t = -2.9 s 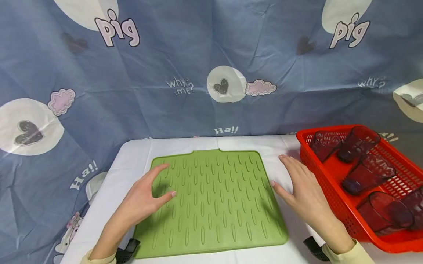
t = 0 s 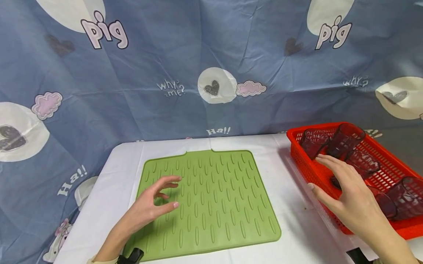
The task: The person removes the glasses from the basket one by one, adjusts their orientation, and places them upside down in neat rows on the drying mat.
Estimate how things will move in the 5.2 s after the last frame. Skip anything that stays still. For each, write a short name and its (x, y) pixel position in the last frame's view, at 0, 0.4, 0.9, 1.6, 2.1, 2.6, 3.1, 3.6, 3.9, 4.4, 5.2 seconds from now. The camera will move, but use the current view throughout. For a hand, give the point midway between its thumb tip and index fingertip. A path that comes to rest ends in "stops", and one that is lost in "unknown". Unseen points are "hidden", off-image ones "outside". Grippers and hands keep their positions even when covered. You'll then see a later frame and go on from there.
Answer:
tall smoky blue glass: (377, 203) (377, 203) (377, 203) (377, 203) (377, 203) (377, 203) (369, 202) (368, 202) (368, 201) (362, 197) (361, 198)
right hand: (308, 175) (318, 173) (334, 176) (349, 178) (354, 187) (356, 196) (354, 195) (356, 194) (354, 195) (350, 193) (348, 191)

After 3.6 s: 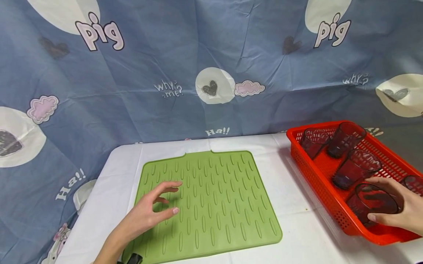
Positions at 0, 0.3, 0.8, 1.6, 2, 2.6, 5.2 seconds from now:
tall smoky blue glass: (372, 203) (371, 203) (366, 199) (365, 199) (365, 196) (370, 190) hidden
right hand: (358, 194) (357, 195) (352, 193) (350, 191) (355, 185) (364, 178) unknown

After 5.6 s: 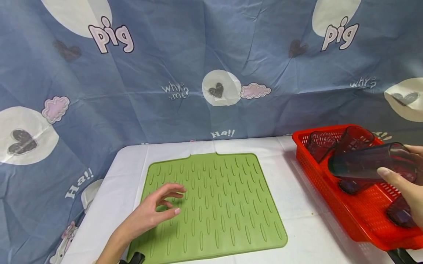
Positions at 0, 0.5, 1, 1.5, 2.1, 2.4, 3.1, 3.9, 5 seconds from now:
tall smoky blue glass: (372, 163) (357, 160) (342, 158) (328, 157) (312, 160) (308, 160) (298, 163) (287, 166) (274, 174)
left hand: (178, 199) (179, 198) (178, 197) (177, 198) (175, 197) (175, 196) (173, 191) (176, 188) (192, 192)
right hand: (385, 155) (374, 154) (359, 153) (344, 153) (329, 154) (324, 154) (316, 156) (306, 161) (293, 169)

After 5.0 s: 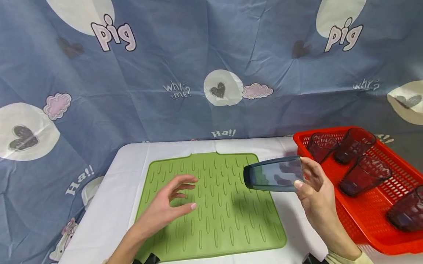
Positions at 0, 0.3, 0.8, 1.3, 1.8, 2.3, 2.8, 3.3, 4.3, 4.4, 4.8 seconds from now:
tall smoky blue glass: (274, 175) (272, 175) (267, 179) (260, 184) (254, 189) (249, 193) (242, 199) (236, 204) (233, 207) stops
left hand: (191, 191) (195, 193) (199, 194) (205, 198) (205, 198) (207, 200) (211, 202) (213, 206) stops
right hand: (294, 170) (292, 171) (286, 173) (279, 178) (273, 182) (267, 186) (260, 192) (254, 198) (252, 200) stops

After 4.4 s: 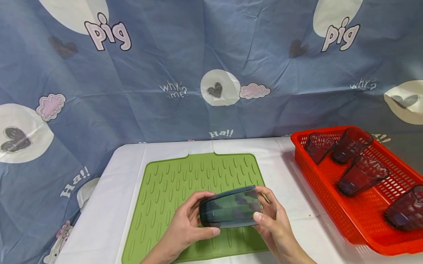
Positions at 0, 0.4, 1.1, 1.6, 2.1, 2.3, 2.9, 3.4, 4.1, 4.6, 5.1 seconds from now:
tall smoky blue glass: (230, 209) (230, 208) (228, 207) (226, 203) (224, 201) (225, 201) (222, 200) (219, 197) (219, 196) (215, 193) (208, 187)
left hand: (212, 211) (211, 211) (209, 210) (206, 207) (204, 204) (205, 205) (203, 204) (200, 201) (199, 201) (194, 198) (188, 194)
right hand: (249, 202) (248, 201) (246, 199) (254, 192) (268, 178) (271, 175) (277, 172) (279, 172) stops

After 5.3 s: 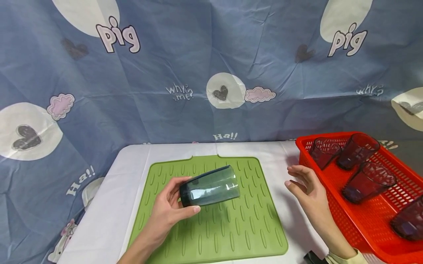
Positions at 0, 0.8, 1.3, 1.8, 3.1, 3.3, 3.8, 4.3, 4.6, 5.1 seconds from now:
tall smoky blue glass: (210, 188) (200, 184) (194, 179) (186, 174) (174, 168) (172, 167) (169, 167) (166, 168) (165, 168) (161, 168)
left hand: (191, 194) (183, 187) (176, 182) (169, 177) (154, 173) (152, 173) (149, 171) (147, 169) stops

